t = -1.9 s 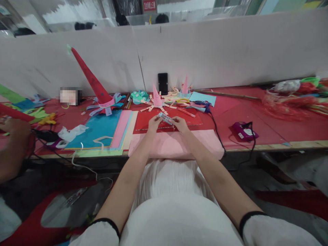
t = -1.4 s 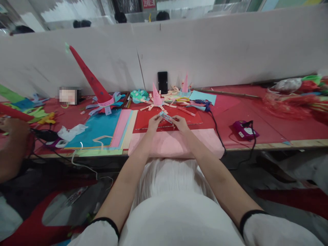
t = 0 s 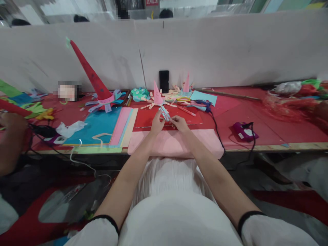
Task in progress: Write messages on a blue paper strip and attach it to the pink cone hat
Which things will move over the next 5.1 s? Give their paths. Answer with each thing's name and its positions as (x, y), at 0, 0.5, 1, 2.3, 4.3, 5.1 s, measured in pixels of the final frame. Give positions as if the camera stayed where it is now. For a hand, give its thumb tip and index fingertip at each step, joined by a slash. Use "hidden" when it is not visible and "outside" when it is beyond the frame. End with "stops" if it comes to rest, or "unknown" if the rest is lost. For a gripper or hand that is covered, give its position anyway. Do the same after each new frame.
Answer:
light blue paper strip with writing: (165, 113) (166, 114) (167, 114) (168, 117) (169, 121) (172, 119)
left hand: (164, 120)/(164, 110) (164, 119)/(167, 115) (169, 122)/(169, 120) (164, 116)/(166, 114) unknown
right hand: (168, 119)/(170, 120) (169, 117)/(172, 119) (170, 117)/(172, 119) (171, 115)/(173, 119) (171, 117)/(171, 118) (175, 118)/(176, 120)

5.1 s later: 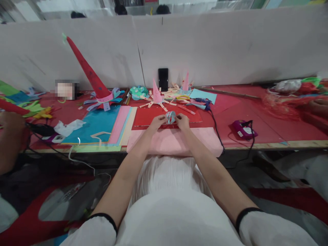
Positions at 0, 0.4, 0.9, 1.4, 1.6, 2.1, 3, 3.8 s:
left hand: (170, 118)/(169, 117) (167, 115)/(168, 116) (167, 116)/(165, 115) (167, 115)/(164, 115) (167, 115)/(164, 115) (163, 111)/(165, 111) (162, 113)/(163, 112) (158, 117)/(159, 112)

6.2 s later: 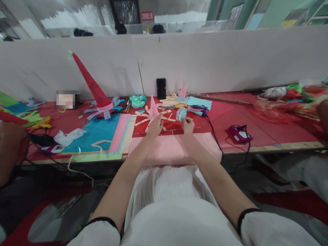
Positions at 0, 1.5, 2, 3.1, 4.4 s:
left hand: (161, 122)/(163, 115) (160, 122)/(161, 121) (166, 129)/(168, 126) (165, 131)/(168, 127) (165, 128)/(166, 129)
right hand: (183, 116)/(183, 119) (172, 119)/(171, 125) stops

